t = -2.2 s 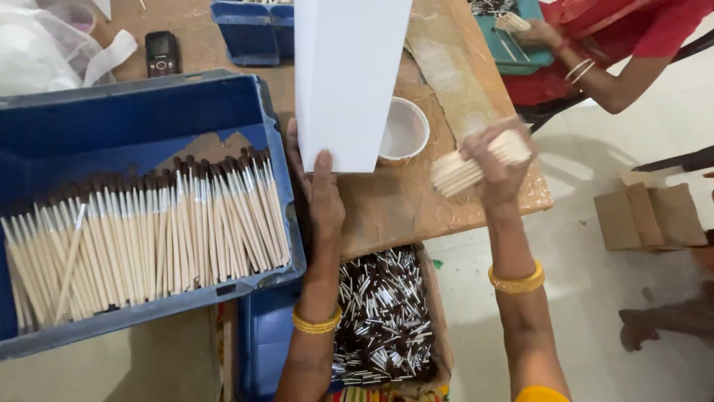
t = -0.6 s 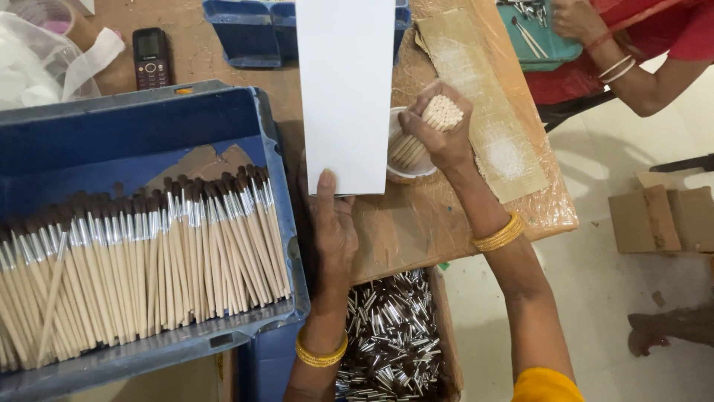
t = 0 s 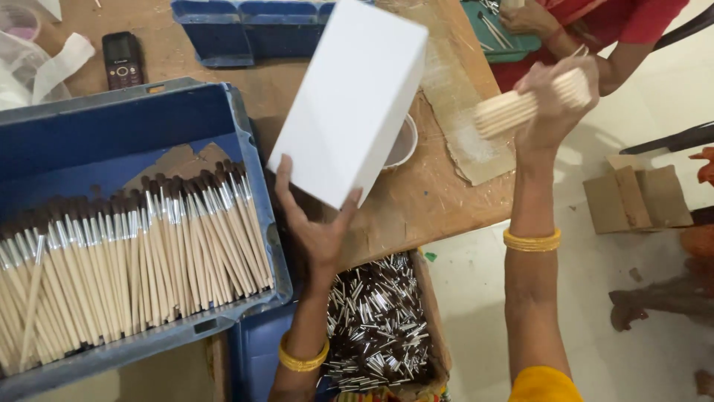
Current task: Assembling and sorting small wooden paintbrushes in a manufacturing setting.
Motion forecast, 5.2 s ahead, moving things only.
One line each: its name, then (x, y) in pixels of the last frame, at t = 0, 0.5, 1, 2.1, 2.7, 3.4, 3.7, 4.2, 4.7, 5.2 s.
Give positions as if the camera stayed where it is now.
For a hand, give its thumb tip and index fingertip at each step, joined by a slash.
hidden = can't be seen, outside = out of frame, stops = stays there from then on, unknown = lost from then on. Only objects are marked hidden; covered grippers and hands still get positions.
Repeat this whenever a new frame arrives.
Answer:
white cardboard box: (349, 103) (348, 126) stops
bundle of wooden brush handles: (531, 103) (502, 127) (512, 92) (289, 346) (290, 354) (280, 353) (281, 358) (279, 361) (306, 369) (262, 360)
left hand: (357, 194)/(282, 158) (415, 202)/(393, 170) (495, 216)/(482, 176) (342, 339)/(344, 325) (307, 366)/(307, 354) (299, 362)/(296, 344) (298, 368)/(294, 344) (300, 372)/(294, 347) (303, 377)/(293, 354) (286, 369)/(281, 361)
right hand: (531, 79)/(543, 82) (486, 105)/(502, 104) (500, 66)/(516, 68) (323, 391)/outside (346, 316)/(339, 310) (318, 310)/(318, 303) (319, 305)/(317, 304) (320, 304)/(316, 308) (319, 314)/(319, 316) (306, 309)/(285, 302)

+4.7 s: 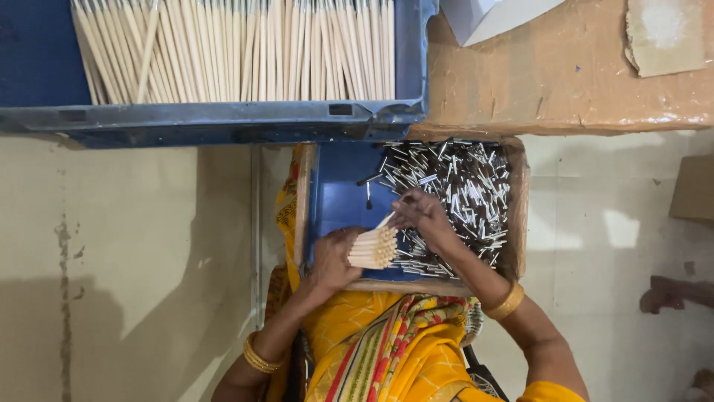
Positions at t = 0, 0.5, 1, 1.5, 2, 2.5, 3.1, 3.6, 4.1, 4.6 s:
bundle of wooden brush handles: (371, 248) (331, 227) (334, 230) (357, 240) (326, 229) (356, 233) (333, 226) (352, 231) (341, 233) (337, 232)
left hand: (366, 255)/(363, 231) (353, 242)/(347, 235) (357, 245)/(354, 227) (358, 245)/(355, 228) (350, 239)/(346, 222) (362, 242)/(357, 224) (354, 238)/(350, 222) (367, 250)/(363, 227) (359, 248)/(353, 234) (359, 244)/(362, 232)
right hand: (397, 202)/(395, 205) (379, 198)/(361, 184) (387, 197)/(384, 197) (371, 205)/(375, 205) (379, 187)/(376, 185) (378, 202)/(378, 204) (385, 179)/(384, 177) (382, 208)/(381, 214) (392, 172)/(387, 157) (388, 193)/(386, 196)

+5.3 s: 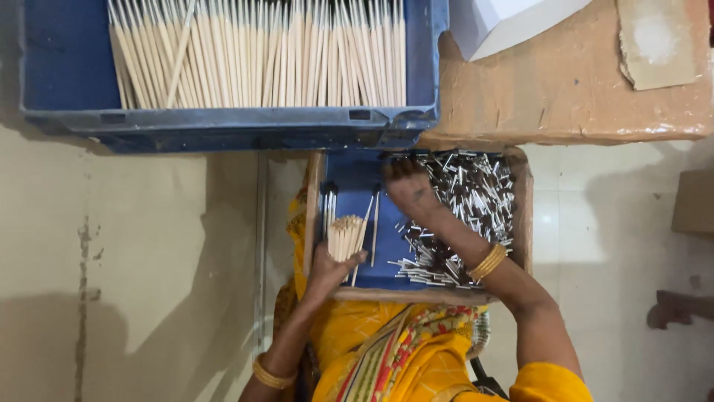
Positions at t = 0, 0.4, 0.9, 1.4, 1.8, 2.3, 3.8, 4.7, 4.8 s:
bundle of wooden brush handles: (346, 238) (339, 233) (368, 248) (353, 242) (345, 235) (368, 244) (359, 243) (345, 236) (346, 235)
left hand: (365, 252)/(357, 240) (363, 242)/(363, 232) (369, 252)/(365, 232) (370, 255)/(365, 241) (369, 247)/(365, 233) (374, 251)/(370, 236) (370, 248)/(367, 234) stops
right hand: (391, 182)/(389, 169) (393, 195)/(387, 199) (381, 203)/(384, 211) (388, 175)/(389, 159) (404, 199)/(398, 202) (392, 213)/(390, 216) (393, 209)/(390, 213) stops

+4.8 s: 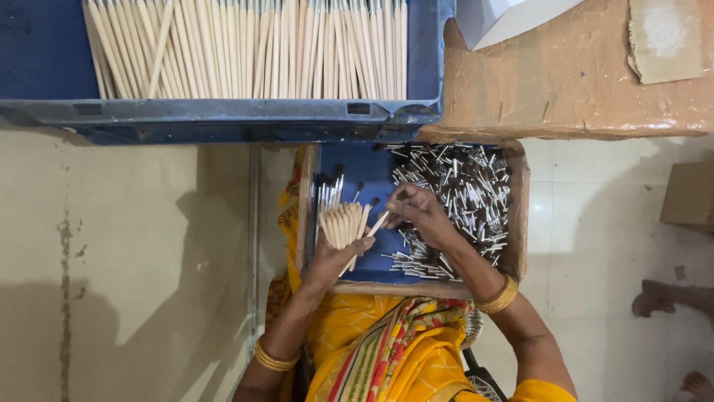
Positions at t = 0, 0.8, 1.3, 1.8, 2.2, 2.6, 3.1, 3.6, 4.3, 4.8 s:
bundle of wooden brush handles: (344, 229) (329, 228) (348, 229) (341, 235) (336, 230) (345, 235) (347, 238) (335, 233) (275, 218) (301, 228)
left hand: (369, 239)/(365, 224) (354, 234)/(349, 221) (369, 237)/(363, 228) (354, 246)/(347, 230) (360, 236)/(362, 227) (370, 242)/(369, 232) (362, 249)/(355, 235) (360, 236)/(359, 226) (303, 213)/(295, 203) (327, 229)/(323, 215)
right hand: (393, 200)/(391, 203) (392, 175)/(393, 171) (388, 201)/(386, 206) (392, 161)/(385, 153) (390, 190)/(388, 186) (397, 204)/(398, 204) (384, 175)/(376, 159) (394, 196)/(392, 193) (357, 234)/(348, 225) (360, 229)/(355, 220)

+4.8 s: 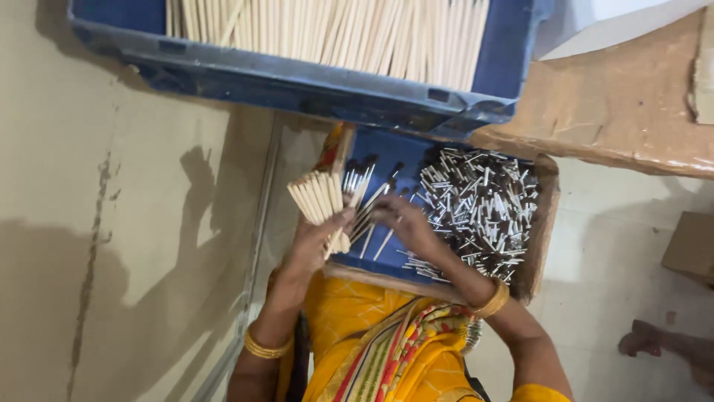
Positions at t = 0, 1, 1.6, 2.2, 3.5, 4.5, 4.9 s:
bundle of wooden brush handles: (321, 207) (397, 238) (366, 216) (364, 220) (365, 225) (359, 223) (380, 243)
small wooden paintbrush: hidden hidden hidden (400, 221) (401, 237) stops
left hand: (348, 212)/(345, 197) (382, 246)/(389, 227) (383, 227)/(380, 219) (390, 227)/(390, 222) (391, 236)/(390, 228) (382, 230)/(384, 223) (381, 242)/(381, 229)
right hand: (378, 217)/(375, 207) (425, 189)/(428, 190) (438, 166)/(447, 162) (429, 195)/(422, 198) (425, 196)/(418, 199) (422, 187)/(416, 190) (407, 205)/(403, 209)

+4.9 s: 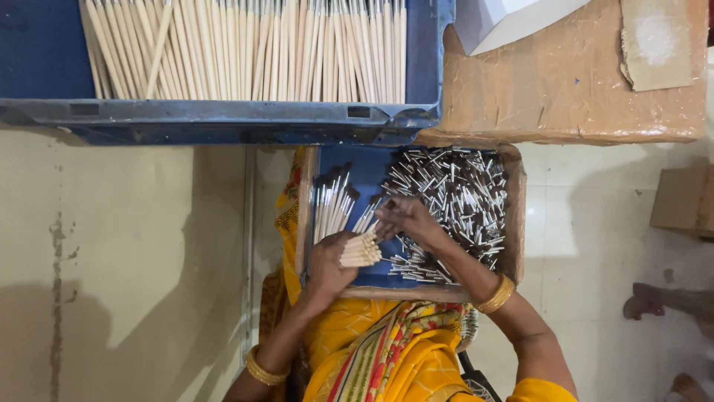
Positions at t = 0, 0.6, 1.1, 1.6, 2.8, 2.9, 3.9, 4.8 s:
bundle of wooden brush handles: (359, 250) (331, 237) (348, 236) (338, 236) (333, 238) (346, 242) (324, 231) (351, 239)
left hand: (360, 250)/(359, 236) (356, 240)/(354, 229) (368, 244)/(363, 234) (356, 245)/(353, 237) (361, 243)/(360, 233) (359, 247)/(356, 232) (342, 238)/(341, 231) (348, 249)/(346, 228)
right hand: (381, 209)/(378, 213) (388, 182)/(390, 177) (383, 210)/(382, 213) (394, 181)/(392, 169) (381, 206)/(382, 209) (379, 206)/(381, 211) (388, 180)/(388, 172) (370, 197)/(374, 199)

